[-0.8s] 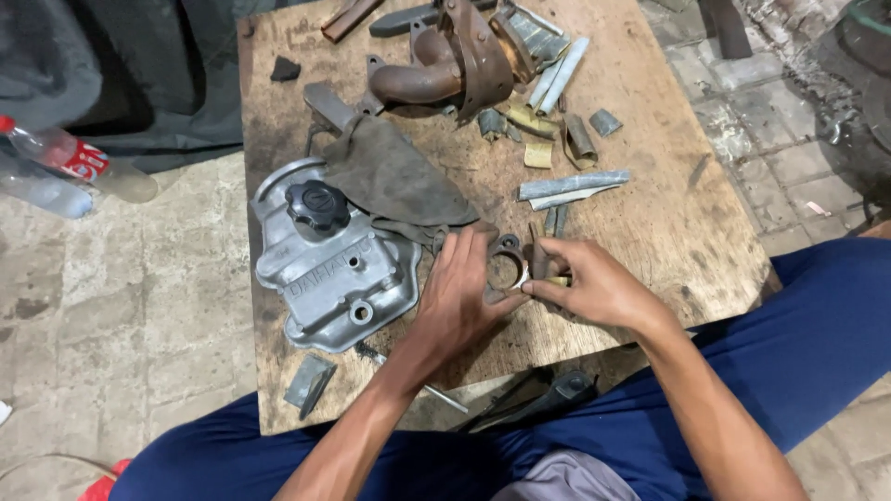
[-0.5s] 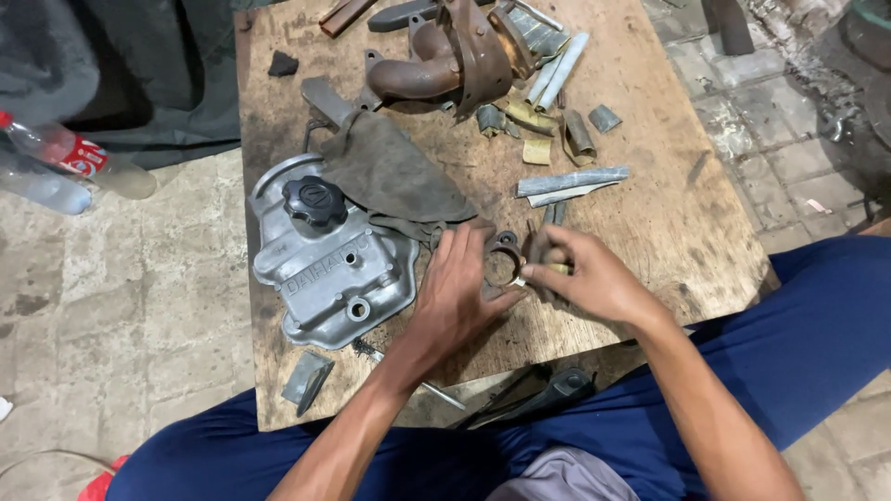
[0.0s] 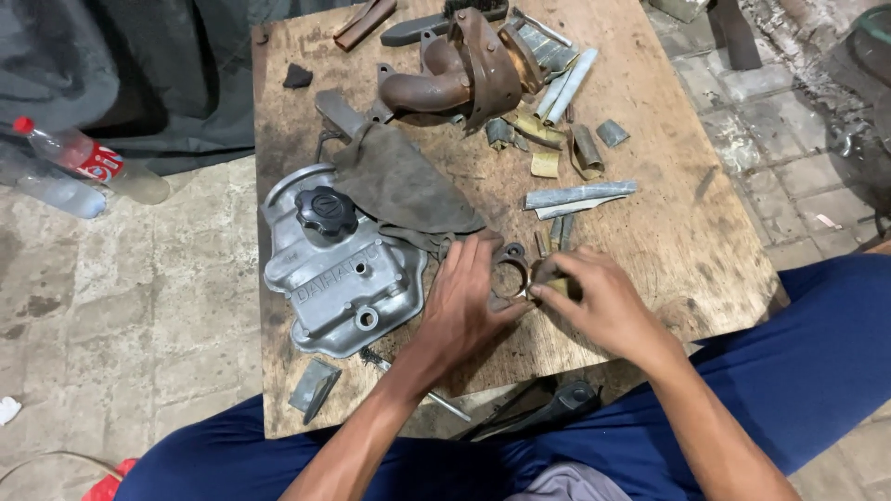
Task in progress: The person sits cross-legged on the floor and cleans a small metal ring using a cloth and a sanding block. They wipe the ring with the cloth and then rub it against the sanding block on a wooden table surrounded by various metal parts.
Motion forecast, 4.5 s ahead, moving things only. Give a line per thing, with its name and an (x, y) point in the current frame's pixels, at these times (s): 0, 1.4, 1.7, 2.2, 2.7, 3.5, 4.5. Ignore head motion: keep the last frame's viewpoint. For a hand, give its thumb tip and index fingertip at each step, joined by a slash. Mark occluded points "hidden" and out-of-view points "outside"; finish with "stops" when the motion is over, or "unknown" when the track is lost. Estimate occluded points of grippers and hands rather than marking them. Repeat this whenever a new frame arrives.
folded yellowish sandpaper piece: (550, 284) (540, 280) (538, 278) (551, 284) (562, 264) (554, 286) (552, 290)
right hand: (543, 291)/(542, 285) (523, 291)/(523, 276) (525, 288)/(524, 275) (537, 293)/(544, 289) (540, 275)/(540, 277) (542, 296)/(545, 293) (538, 294)/(544, 290)

